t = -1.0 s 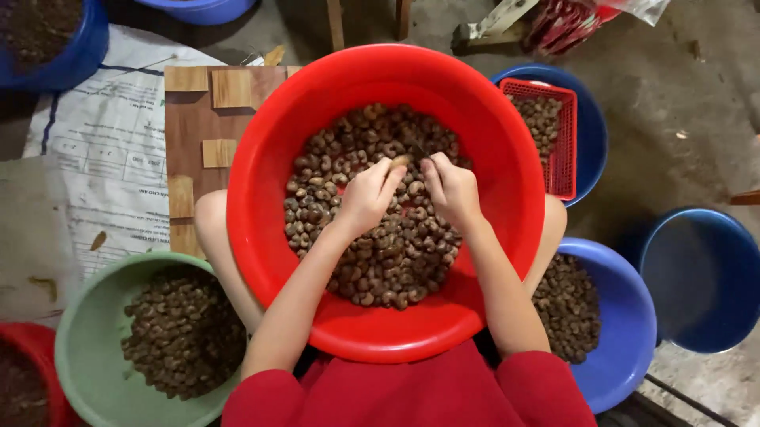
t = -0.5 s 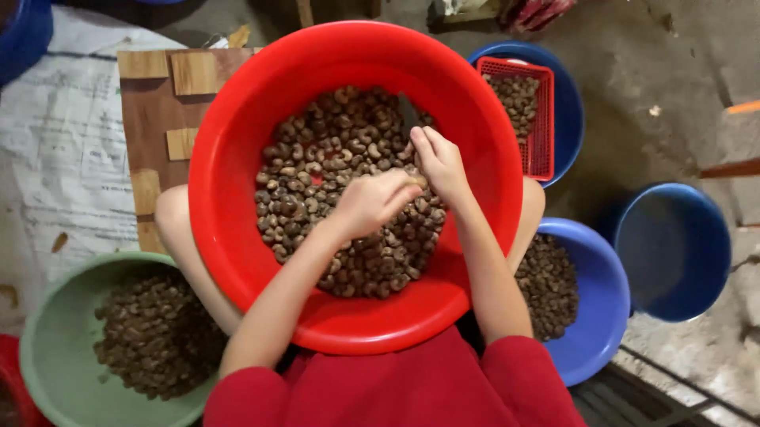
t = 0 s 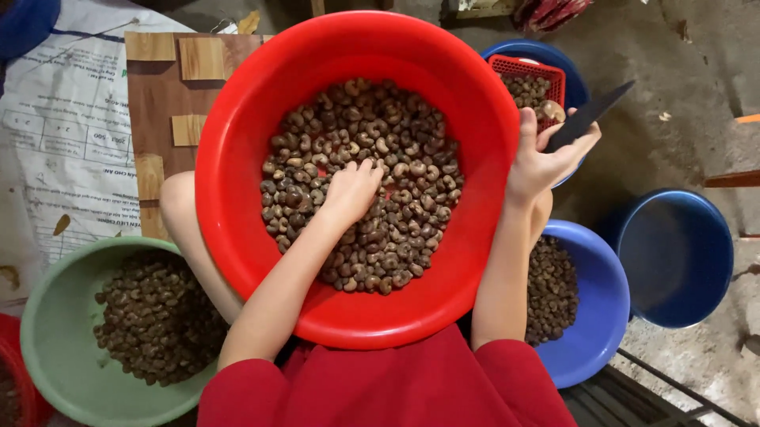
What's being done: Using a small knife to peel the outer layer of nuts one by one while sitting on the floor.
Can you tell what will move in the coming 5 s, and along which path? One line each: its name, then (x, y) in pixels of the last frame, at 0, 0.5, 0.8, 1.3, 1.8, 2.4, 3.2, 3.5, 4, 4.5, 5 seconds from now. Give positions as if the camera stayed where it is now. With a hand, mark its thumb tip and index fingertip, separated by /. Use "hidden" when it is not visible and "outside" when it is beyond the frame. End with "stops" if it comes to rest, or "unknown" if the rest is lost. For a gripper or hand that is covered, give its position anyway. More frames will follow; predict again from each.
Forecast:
small dark-bladed knife: (583, 119) (418, 116) (396, 129) (412, 122) (411, 121) (405, 130) (412, 131) (407, 147) (406, 121) (594, 125) (440, 122)
brown cashew nut: hidden (378, 153) (364, 130) (395, 158) (392, 143) (387, 144) (377, 140) (378, 150) (383, 151) hidden hidden
left hand: (370, 191)/(375, 170) (381, 167)/(374, 161) (362, 142)/(361, 129) (391, 164)/(397, 145) (385, 153)/(397, 154) (379, 158)/(384, 150) (382, 150)/(387, 139) (379, 157)/(375, 145) (379, 157)/(378, 150) (341, 195)/(337, 192) (380, 164)/(379, 151)
right hand: (524, 111)/(583, 112) (422, 138)/(428, 137) (405, 152)/(410, 150) (405, 142)/(402, 154) (413, 144)/(404, 143) (407, 145)/(410, 161) (406, 149)/(403, 156) (410, 153)/(422, 158) (408, 141)/(418, 149) (552, 105)/(577, 106) (434, 136)/(438, 130)

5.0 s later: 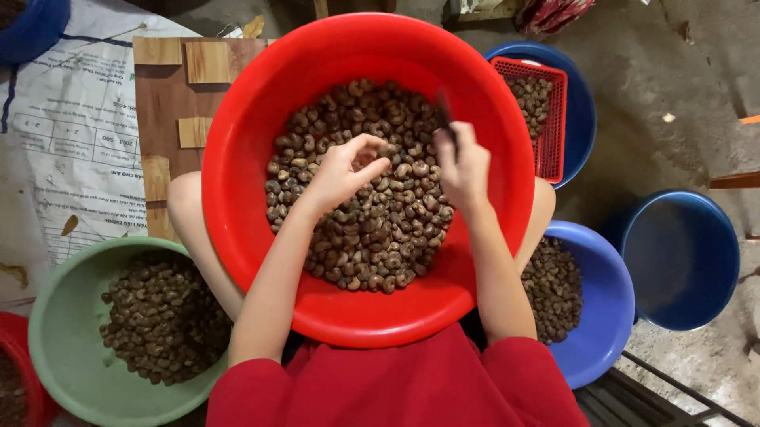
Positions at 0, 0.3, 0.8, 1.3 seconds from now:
small dark-bladed knife: (445, 121) (398, 149) (403, 154) (430, 133)
brown cashew nut: (387, 151) (378, 143) (381, 137) (402, 161)
right hand: (439, 134)/(443, 129) (406, 155)/(409, 152) (412, 156)/(417, 153) (417, 149)/(416, 159)

